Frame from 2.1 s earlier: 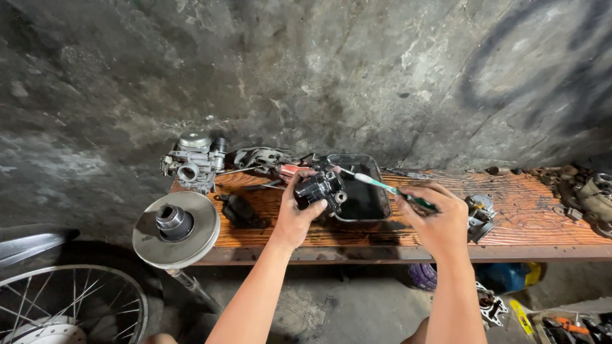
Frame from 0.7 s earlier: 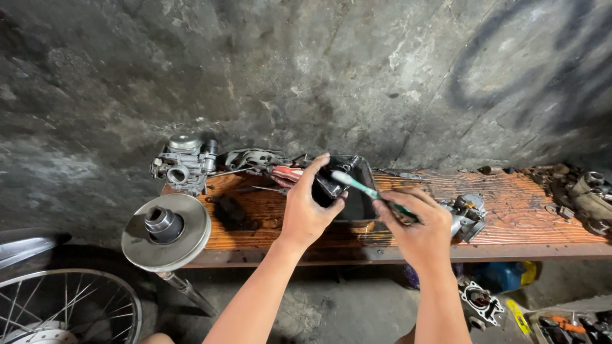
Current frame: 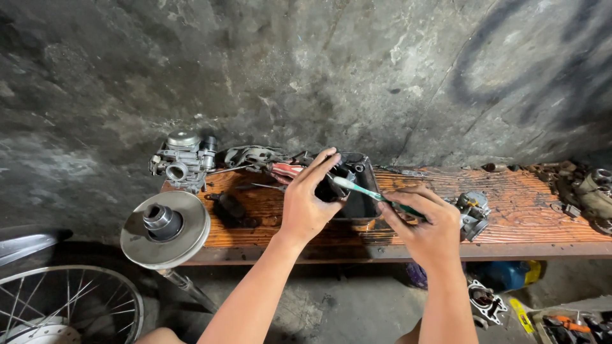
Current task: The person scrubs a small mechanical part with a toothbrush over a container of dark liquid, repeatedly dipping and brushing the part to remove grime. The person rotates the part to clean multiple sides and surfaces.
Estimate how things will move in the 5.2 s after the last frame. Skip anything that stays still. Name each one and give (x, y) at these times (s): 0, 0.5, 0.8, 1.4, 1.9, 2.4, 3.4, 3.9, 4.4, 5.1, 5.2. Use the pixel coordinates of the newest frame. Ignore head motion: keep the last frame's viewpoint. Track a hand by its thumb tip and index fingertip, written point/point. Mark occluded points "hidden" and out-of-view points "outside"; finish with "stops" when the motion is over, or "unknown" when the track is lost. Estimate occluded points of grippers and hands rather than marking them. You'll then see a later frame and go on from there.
black metal brake caliper: (334, 181) (330, 179) (330, 179) (328, 177) (316, 169) (317, 178) (322, 180) (325, 181) (327, 186) (331, 195) (333, 198)
green and white toothbrush: (377, 196) (384, 194) (370, 186) (379, 199) (376, 197) (381, 187) (372, 188) (360, 206) (357, 214) (363, 219) (363, 225)
left hand: (346, 192)/(341, 159) (335, 197)/(336, 156) (335, 191)/(333, 152) (335, 195)/(325, 150) (326, 181)/(304, 142) (331, 193)/(311, 156) (331, 197)/(319, 156) (336, 196)/(316, 163) (337, 200)/(317, 184) (343, 209)/(327, 189) (343, 210)/(328, 190)
right hand: (383, 199)/(387, 198) (390, 198)/(392, 198) (376, 192)/(379, 192) (382, 206)/(388, 203) (383, 206)/(385, 203) (387, 196)/(388, 190) (374, 194)/(378, 193) (362, 214)/(366, 211) (361, 220)/(364, 221) (365, 227)/(369, 228) (367, 230)/(371, 231)

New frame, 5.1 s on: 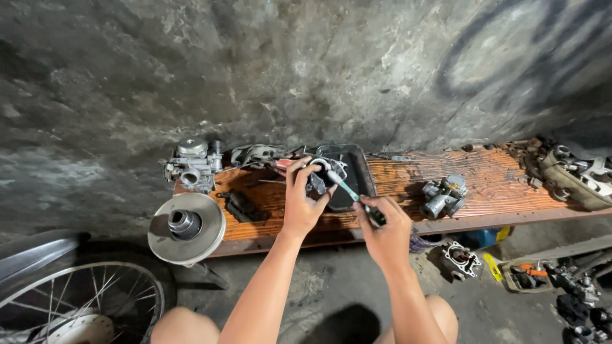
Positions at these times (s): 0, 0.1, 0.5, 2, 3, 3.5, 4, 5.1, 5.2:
black metal brake caliper: (323, 175) (325, 177) (323, 174) (325, 167) (317, 158) (300, 157) (309, 157) (314, 157) (314, 157)
green and white toothbrush: (354, 196) (354, 202) (369, 190) (347, 180) (332, 173) (359, 164) (355, 169) (334, 184) (335, 180)
left hand: (335, 187)/(319, 169) (335, 188)/(320, 170) (334, 186)/(320, 165) (334, 179)/(320, 160) (329, 167)/(313, 151) (313, 163)/(297, 153) (320, 166)/(306, 156) (323, 166)/(312, 151) (325, 167)/(312, 149)
right hand: (356, 203)/(360, 204) (358, 206)/(362, 206) (377, 197)/(379, 197) (351, 187)/(350, 182) (339, 179)/(334, 172) (363, 177)/(365, 168) (368, 174)/(368, 169) (338, 193)/(335, 182) (339, 189)/(336, 178)

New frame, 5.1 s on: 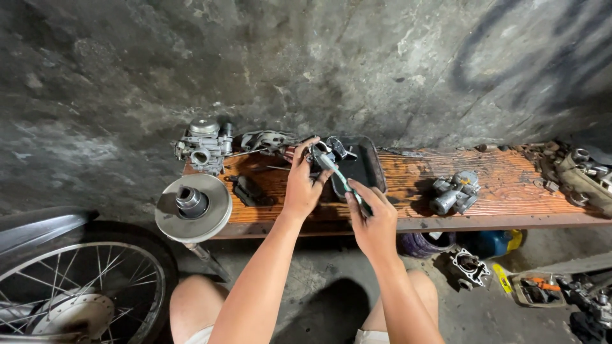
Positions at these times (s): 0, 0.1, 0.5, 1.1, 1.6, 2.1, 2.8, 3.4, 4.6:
green and white toothbrush: (345, 184) (347, 180) (346, 173) (342, 180) (337, 185) (337, 175) (337, 183) (349, 180) (373, 138)
left hand: (334, 167)/(324, 151) (337, 168)/(325, 149) (339, 170)/(328, 151) (338, 170)/(326, 158) (341, 172)/(331, 157) (342, 168)/(334, 154) (339, 164)/(328, 149) (335, 160)/(326, 149) (330, 170)/(312, 124)
right hand: (349, 193)/(347, 182) (350, 189)/(348, 178) (353, 183)/(350, 172) (349, 191)/(345, 179) (343, 195)/(340, 185) (339, 185)/(339, 175) (341, 191)/(340, 181) (352, 191)/(352, 182) (359, 148)/(357, 147)

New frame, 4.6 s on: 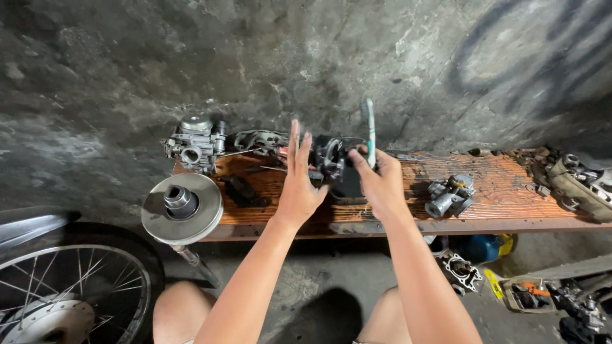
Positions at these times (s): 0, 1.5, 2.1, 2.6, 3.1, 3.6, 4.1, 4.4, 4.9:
black metal brake caliper: (330, 160) (318, 164) stops
green and white toothbrush: (371, 143) (365, 180) (339, 179) (326, 171) (335, 181) (333, 173) (349, 182) (352, 182) (355, 186)
left hand: (329, 174)/(312, 128) (338, 180)/(298, 135) (327, 187)/(304, 137) (325, 181)/(298, 135) (328, 184)/(304, 133) (330, 185)/(307, 139) (323, 185)/(313, 152) (322, 180)/(308, 138) (323, 185)/(308, 134)
right hand: (357, 153)/(356, 153) (376, 193)/(379, 190) (346, 190)/(345, 183) (330, 181)/(331, 177) (341, 192)/(341, 189) (339, 185)/(340, 182) (358, 191)/(357, 186) (364, 191)/(360, 185) (365, 195)/(363, 188)

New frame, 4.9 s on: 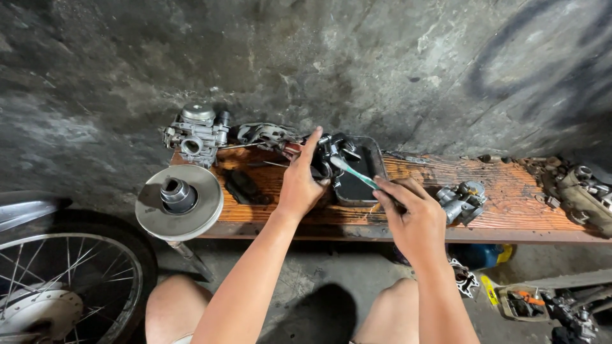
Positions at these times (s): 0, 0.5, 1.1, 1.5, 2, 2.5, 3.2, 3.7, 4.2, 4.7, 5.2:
green and white toothbrush: (367, 182) (358, 191) (348, 200) (352, 194) (387, 191) (381, 198) (349, 179) (353, 172) (355, 177) stops
left hand: (332, 179)/(320, 125) (336, 183)/(329, 133) (335, 181)/(326, 134) (331, 180)/(323, 133) (328, 178)/(307, 127) (328, 186)/(318, 138) (329, 180)/(313, 133) (338, 180)/(312, 134) (342, 188)/(312, 141) stops
right hand: (378, 191)/(376, 184) (369, 198)/(367, 193) (357, 203)/(354, 200) (361, 198)/(360, 193) (393, 199)/(394, 193) (386, 213)/(386, 194) (353, 194)/(351, 182) (357, 186)/(354, 174) (363, 195)/(358, 185) (368, 190)/(363, 183) (359, 193)/(358, 182)

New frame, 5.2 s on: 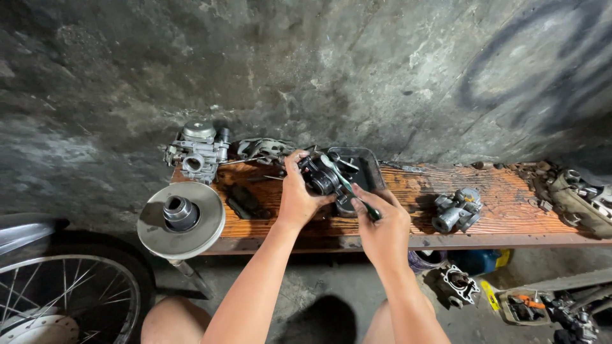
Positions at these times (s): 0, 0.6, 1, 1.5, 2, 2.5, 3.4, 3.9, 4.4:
black metal brake caliper: (322, 174) (321, 173) (319, 173) (318, 171) (319, 171) (320, 173) (336, 163) (348, 153) (332, 159)
green and white toothbrush: (348, 185) (350, 192) (349, 194) (357, 203) (357, 202) (345, 195) (371, 194) (375, 196) (390, 200)
left hand: (338, 193)/(305, 151) (337, 192)/(299, 150) (339, 192)/(300, 152) (335, 192)/(300, 152) (334, 191)/(300, 153) (332, 195)/(297, 150) (347, 187)/(330, 137) (336, 154)/(363, 151) (341, 182)/(321, 134)
right hand: (353, 199)/(351, 188) (363, 202)/(354, 191) (360, 202)/(353, 191) (363, 218)/(363, 201) (364, 217)/(361, 203) (351, 202)/(345, 191) (373, 205)/(371, 194) (385, 207)/(384, 202) (397, 213)/(396, 203)

